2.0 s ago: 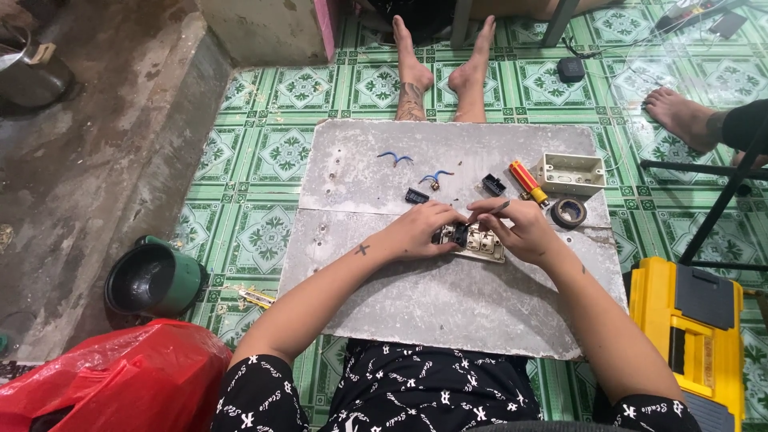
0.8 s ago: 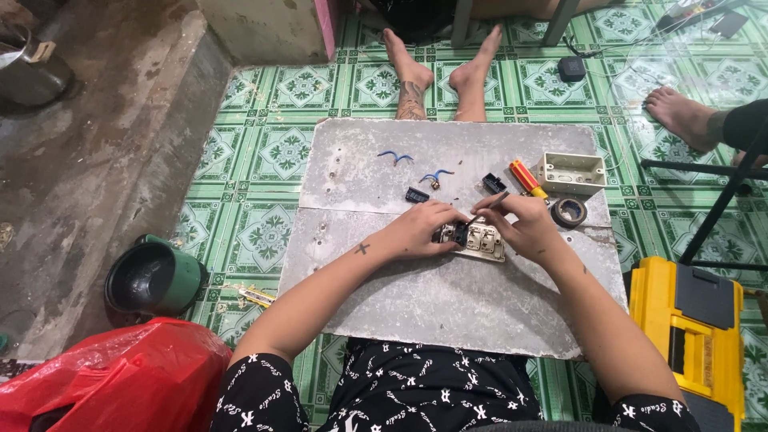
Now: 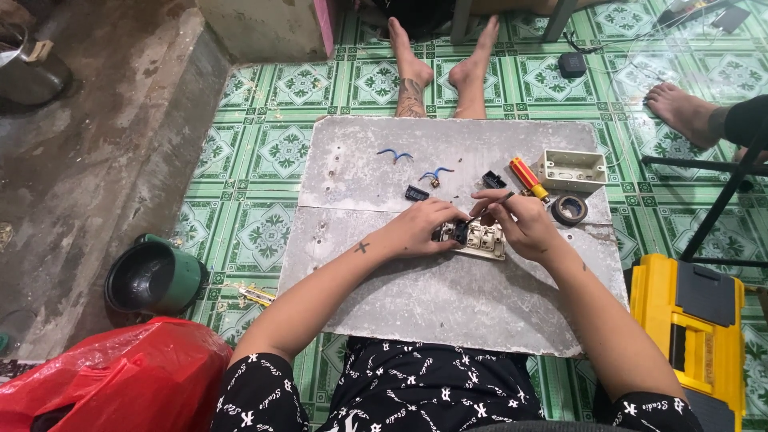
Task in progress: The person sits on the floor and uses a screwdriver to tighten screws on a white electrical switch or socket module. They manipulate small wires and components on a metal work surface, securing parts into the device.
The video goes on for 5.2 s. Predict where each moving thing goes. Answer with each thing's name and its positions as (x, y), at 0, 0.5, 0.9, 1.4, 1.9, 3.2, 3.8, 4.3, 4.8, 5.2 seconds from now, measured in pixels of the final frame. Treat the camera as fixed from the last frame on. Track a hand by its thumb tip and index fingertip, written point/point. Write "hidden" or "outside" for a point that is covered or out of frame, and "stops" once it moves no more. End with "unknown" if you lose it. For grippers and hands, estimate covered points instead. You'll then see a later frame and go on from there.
right hand: (493, 202)/(475, 195) (492, 201)/(475, 190) (495, 202)/(475, 188) (491, 205)/(472, 192) (487, 206)/(470, 199) (490, 205)/(476, 205) (490, 204)/(477, 205) (487, 208)/(490, 206) stops

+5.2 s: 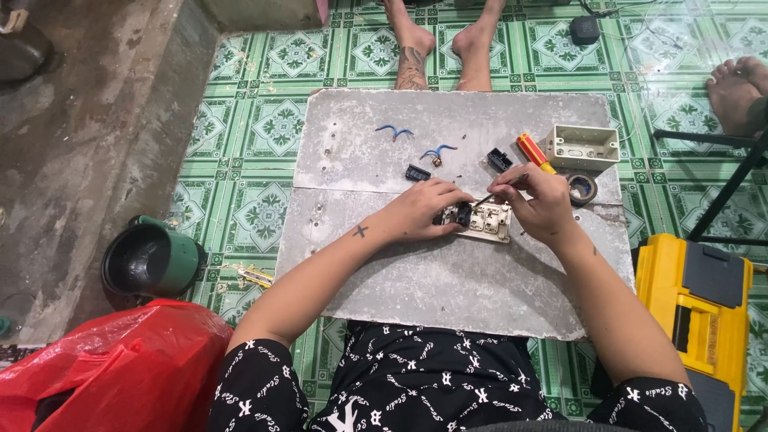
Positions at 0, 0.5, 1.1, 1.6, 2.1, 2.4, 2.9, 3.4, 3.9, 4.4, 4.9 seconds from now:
metal screwdriver shaft: (496, 192) (498, 192) (497, 190) (501, 191) (502, 192) (513, 188) (515, 188) (503, 186) (493, 191) (498, 194) (498, 194)
white switch plate: (476, 220) (476, 220) (476, 221) (476, 221) (476, 221) (476, 221) (476, 222) (476, 222) (475, 225) (476, 230) (476, 237)
black plastic switch cover: (463, 215) (463, 216) (464, 215) (463, 215) (463, 216) (463, 214) (461, 216) (462, 217) (462, 222) (463, 226) (463, 231)
left hand: (458, 228)/(470, 199) (461, 229)/(470, 199) (464, 229)/(469, 199) (461, 229)/(467, 200) (460, 229)/(468, 199) (465, 226)/(471, 196) (458, 204)/(455, 205) (442, 195)/(438, 194) (437, 197)/(434, 194) stops
right hand: (498, 184)/(500, 183) (494, 185)/(499, 183) (498, 184)/(496, 184) (507, 183)/(502, 185) (510, 184)/(502, 185) (524, 181)/(515, 183) (533, 182)/(522, 183) (504, 182)/(502, 182) (497, 184)/(492, 187) stops

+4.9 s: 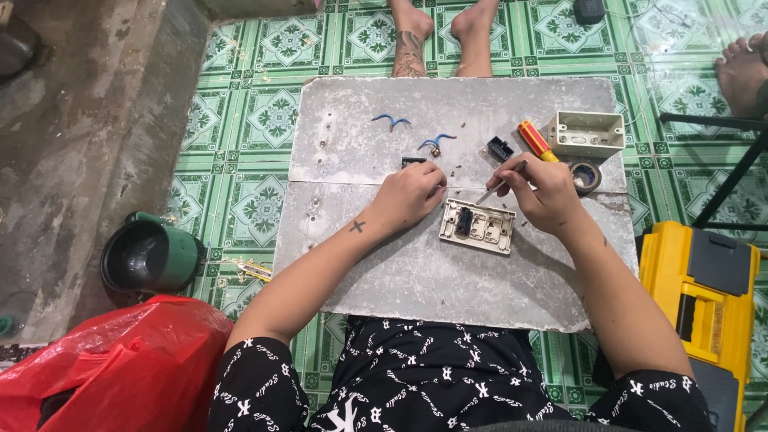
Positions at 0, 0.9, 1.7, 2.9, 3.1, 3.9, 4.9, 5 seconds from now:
metal screwdriver shaft: (500, 182) (505, 183) (506, 184) (495, 181) (492, 176) (425, 124) (458, 154) (464, 156)
left hand: (440, 189)/(439, 185) (445, 195)/(448, 192) (418, 151)/(425, 148) (456, 189)/(457, 192) (451, 176)/(455, 182) (402, 135)/(406, 161) (429, 157)/(419, 180) (431, 161)/(418, 184)
right hand: (503, 170)/(495, 176) (507, 167)/(498, 177) (506, 168)/(498, 180) (492, 179)/(489, 179) (490, 178)/(486, 164) (499, 193)/(491, 172) (492, 198)/(493, 191) (492, 196)/(493, 191)

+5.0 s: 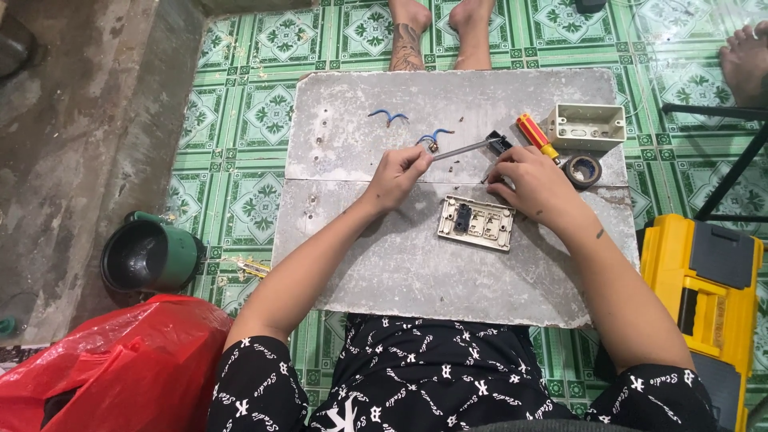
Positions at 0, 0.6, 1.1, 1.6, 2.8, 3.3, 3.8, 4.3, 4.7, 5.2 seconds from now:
metal screwdriver shaft: (464, 149) (464, 154) (469, 158) (471, 161) (475, 170) (474, 170) (474, 172) (475, 172) (474, 163) (473, 162)
black plastic switch cover: (462, 218) (462, 218) (462, 218) (462, 218) (462, 218) (462, 218) (466, 213) (473, 196) (482, 187) (487, 192)
left hand: (431, 154)/(418, 178) (434, 157)/(421, 179) (438, 161)/(421, 182) (440, 163)/(422, 183) (443, 171)/(427, 187) (443, 171)/(427, 188) (444, 173)/(428, 189) (443, 172)/(428, 189) (442, 167)/(426, 185) (441, 165)/(423, 186)
right hand: (494, 189)/(495, 184) (503, 181)/(499, 176) (495, 188)/(495, 183) (496, 188)/(498, 184) (492, 191)/(492, 183) (464, 225)/(463, 197) (463, 227)/(462, 207) (475, 195)/(466, 195) (493, 180)/(476, 181) (500, 169)/(479, 185)

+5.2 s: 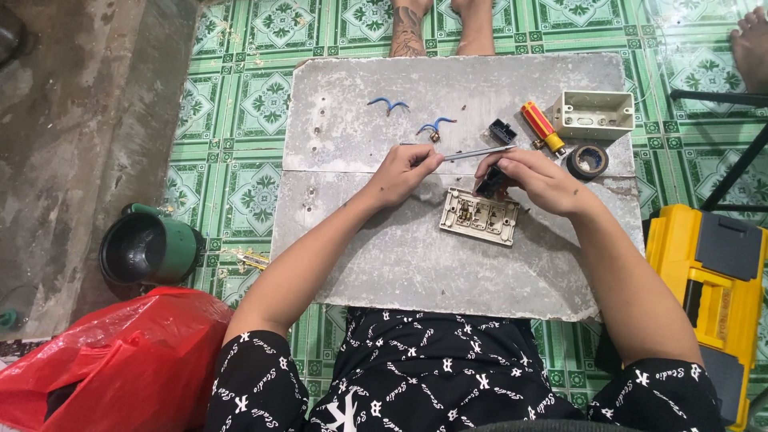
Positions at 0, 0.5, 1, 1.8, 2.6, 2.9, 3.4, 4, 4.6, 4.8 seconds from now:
black plastic switch cover: (491, 182) (486, 187) (476, 184) (490, 180) (488, 205) (489, 208) (501, 192) (489, 206) (483, 206) (482, 207)
small brass contact: (466, 209) (466, 209) (466, 209) (466, 209) (466, 209) (462, 210) (472, 189) (471, 175) stops
right hand: (505, 159)/(482, 175) (496, 163)/(475, 180) (478, 195)/(474, 178) (498, 199)/(479, 173) (463, 225)/(458, 198) (472, 215)/(467, 208) (482, 196)/(477, 189) (468, 216)/(469, 209) stops

